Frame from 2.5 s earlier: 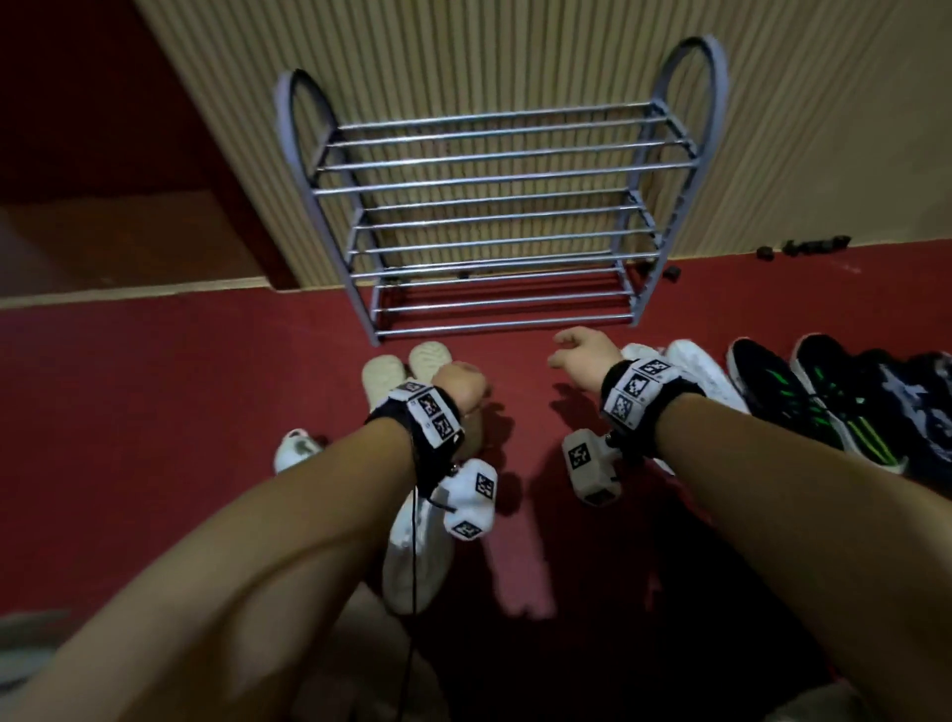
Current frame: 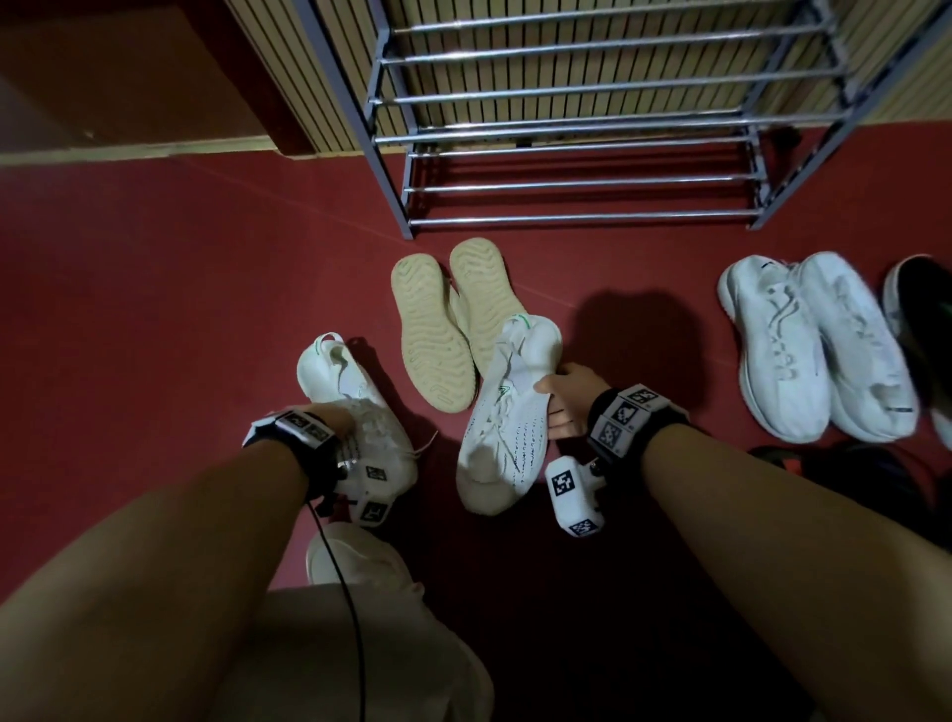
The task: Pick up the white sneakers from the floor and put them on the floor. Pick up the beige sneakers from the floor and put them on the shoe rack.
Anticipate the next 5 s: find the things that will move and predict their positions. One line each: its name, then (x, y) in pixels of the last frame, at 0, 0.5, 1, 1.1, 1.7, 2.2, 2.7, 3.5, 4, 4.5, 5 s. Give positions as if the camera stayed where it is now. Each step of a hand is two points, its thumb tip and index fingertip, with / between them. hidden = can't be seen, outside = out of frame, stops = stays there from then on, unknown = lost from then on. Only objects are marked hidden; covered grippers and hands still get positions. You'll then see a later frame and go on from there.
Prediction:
white knit sneaker with dashed stripes: hidden hidden (667, 363) (680, 367) (629, 332) (639, 336) (644, 333) (673, 334) (642, 309) stops
white knit sneaker with dashed stripes: (509, 414) (582, 412) (867, 416) (858, 404) (715, 348) (697, 339) (697, 340) (710, 337) (713, 331) (702, 316) (702, 316)
right hand: (534, 390)/(533, 386) (601, 399)/(600, 380) (841, 384)/(899, 372) (827, 373)/(876, 359) (729, 339)/(719, 330) (718, 329)/(713, 320) (727, 321)/(705, 328) (721, 330)/(704, 344) (682, 321)/(676, 309) (538, 357)/(546, 324) (517, 364)/(528, 333)

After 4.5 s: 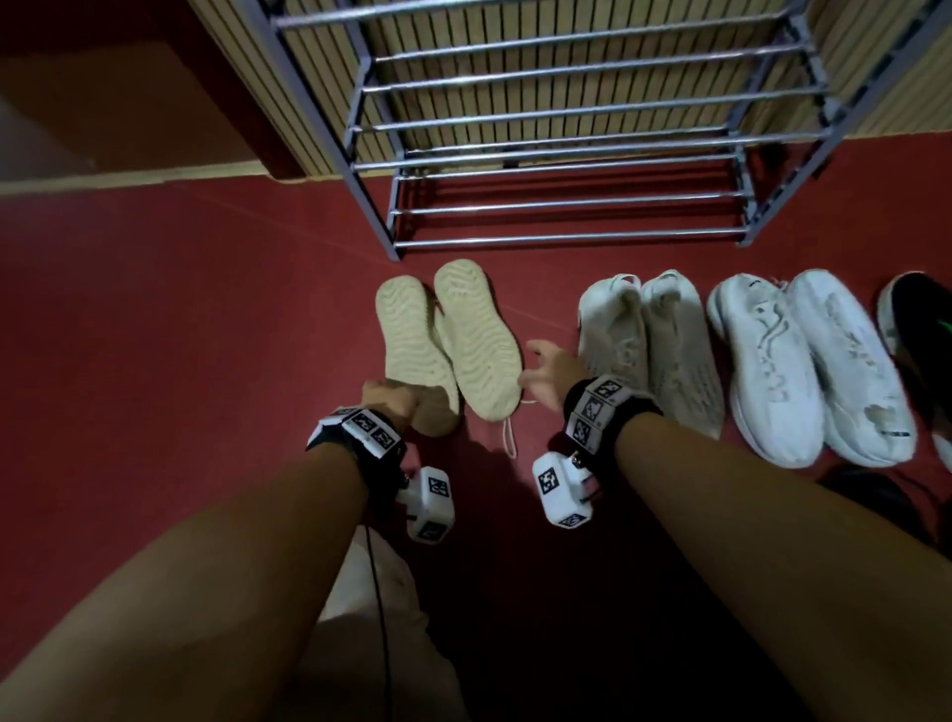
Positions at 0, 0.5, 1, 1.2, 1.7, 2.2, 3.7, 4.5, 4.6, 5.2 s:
beige sneaker with lime accent: (415, 351) (416, 351) (432, 358) (442, 365) (500, 339) (660, 446) (666, 608) (682, 630) (670, 618) (684, 631)
beige sneaker with lime accent: (479, 338) (479, 337) (496, 326) (507, 326) (635, 310) outside (759, 622) (746, 627) (745, 626) (760, 633)
left hand: (425, 395)/(399, 391) (433, 403)/(400, 397) (437, 384)/(431, 393) (433, 417)/(436, 409) (415, 356)/(411, 353) (549, 334)/(592, 300) (580, 522)/(609, 516) (622, 515)/(618, 504) (612, 506)/(615, 497) (621, 499)/(633, 502)
right hand: (520, 380)/(530, 346) (499, 387)/(513, 354) (541, 353)/(517, 320) (551, 354)/(526, 320) (661, 214)/(652, 229) outside (722, 501)/(730, 515) (736, 492)/(726, 495) (733, 490)/(725, 497) (716, 487)/(727, 489)

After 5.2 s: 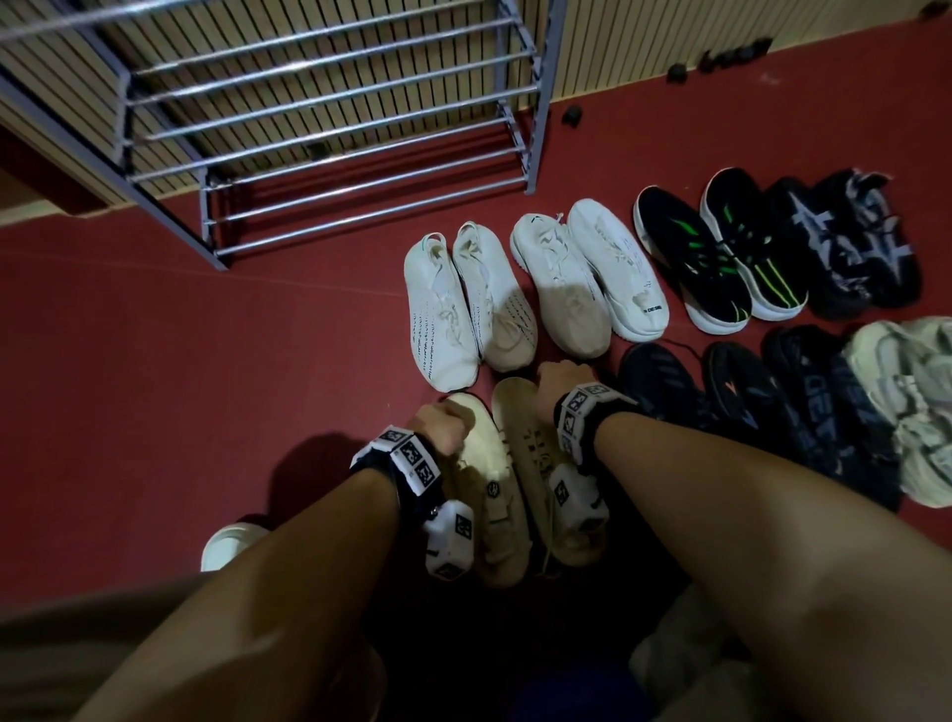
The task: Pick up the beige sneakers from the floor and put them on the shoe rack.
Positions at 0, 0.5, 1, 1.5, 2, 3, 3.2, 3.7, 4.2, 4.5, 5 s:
white knit sneaker with dashed stripes: (440, 313) (440, 313) (436, 307) (448, 272) outside hidden outside outside outside outside outside
white knit sneaker with dashed stripes: (495, 298) (495, 298) (492, 292) (504, 245) outside hidden hidden outside outside outside outside
beige sneaker with lime accent: (486, 487) (469, 474) (469, 474) (469, 474) (469, 474) hidden hidden hidden hidden hidden hidden
left hand: (464, 420)/(468, 418) (444, 376)/(437, 381) (444, 367)/(431, 355) (448, 319)/(448, 316) (382, 51)/(383, 38) unknown
right hand: (534, 387)/(547, 387) (522, 323)/(554, 316) (514, 332)/(549, 318) (529, 257)/(533, 243) outside unknown

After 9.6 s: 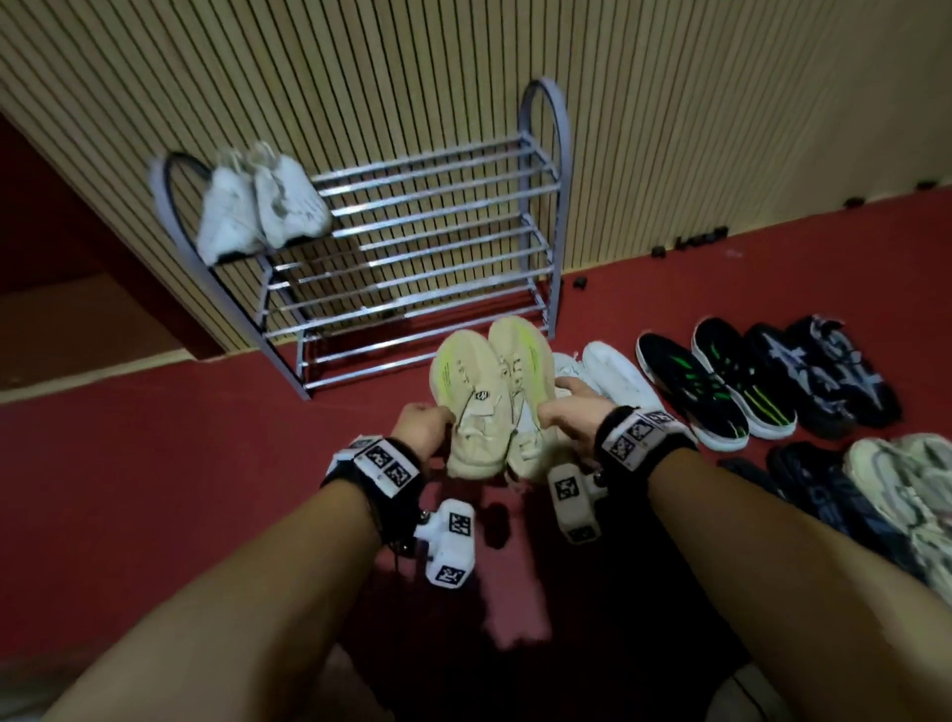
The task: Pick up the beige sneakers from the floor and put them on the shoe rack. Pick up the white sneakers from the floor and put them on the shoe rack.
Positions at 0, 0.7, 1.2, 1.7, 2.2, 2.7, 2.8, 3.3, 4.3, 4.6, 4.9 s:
beige sneaker with lime accent: (472, 402) (384, 200) (373, 205) (370, 210) (369, 206) (363, 201) (364, 202) (360, 193) (355, 202) stops
beige sneaker with lime accent: (528, 395) (451, 181) (425, 185) (423, 202) (415, 191) stops
plain white sneaker: (567, 374) (567, 374) (567, 374) (567, 374) (567, 374) (567, 374) (567, 374) (567, 374) (567, 374) (567, 374) (584, 409)
plain white sneaker: (620, 378) (620, 378) (620, 378) (620, 378) (620, 378) (620, 378) (620, 378) (620, 378) (620, 378) (620, 378) (623, 402)
left hand: (454, 424)/(453, 424) (356, 220)/(359, 199) (347, 207)/(330, 189) (362, 210)/(362, 208) (393, 228)/(362, 209) (378, 223)/(350, 210) (379, 225)/(350, 207) (401, 217)/(381, 179) (592, 448)/(588, 424) (608, 456)/(597, 437) (598, 457)/(585, 442)
right hand: (547, 421)/(542, 397) (470, 183)/(455, 178) (438, 178)/(426, 176) (433, 188)/(434, 178) (402, 240)/(414, 210) (402, 217)/(414, 186) (401, 219)/(417, 184) (442, 231)/(456, 187) (649, 420)/(651, 402) (645, 437)/(653, 420) (646, 445)/(650, 419)

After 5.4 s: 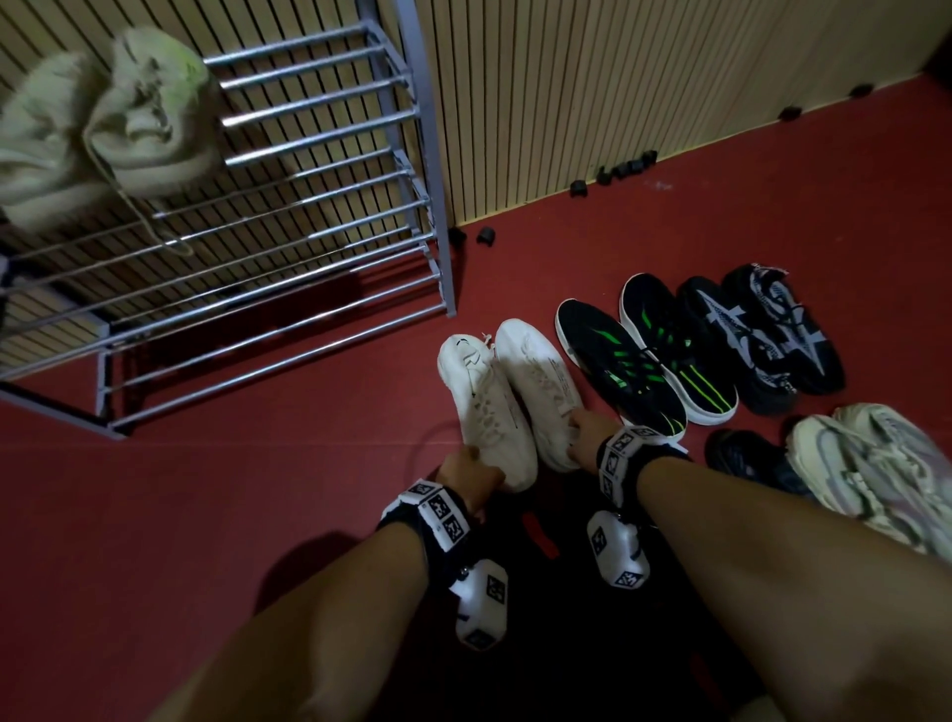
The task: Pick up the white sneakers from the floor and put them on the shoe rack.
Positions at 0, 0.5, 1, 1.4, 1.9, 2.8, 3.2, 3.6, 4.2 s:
plain white sneaker: (486, 411) (470, 394) (456, 378) (428, 382) (139, 179) (204, 27) (214, 33) (226, 53) (216, 42)
plain white sneaker: (541, 393) (533, 390) (516, 376) (471, 320) outside (340, 22) (321, 24) (320, 42) (318, 30)
left hand: (496, 478)/(491, 465) (516, 458)/(451, 430) (497, 417)/(454, 412) (414, 363)/(421, 418) outside/(54, 230) (217, 30)/(207, 52) (260, 65)/(234, 83) (297, 151)/(270, 140) (271, 123)/(260, 145)
right hand: (573, 448)/(571, 427) (521, 444)/(551, 419) (510, 406)/(536, 389) (464, 330)/(501, 324) outside (349, 35)/(388, 42) (340, 79)/(370, 50) (342, 121)/(363, 58) (351, 107)/(351, 86)

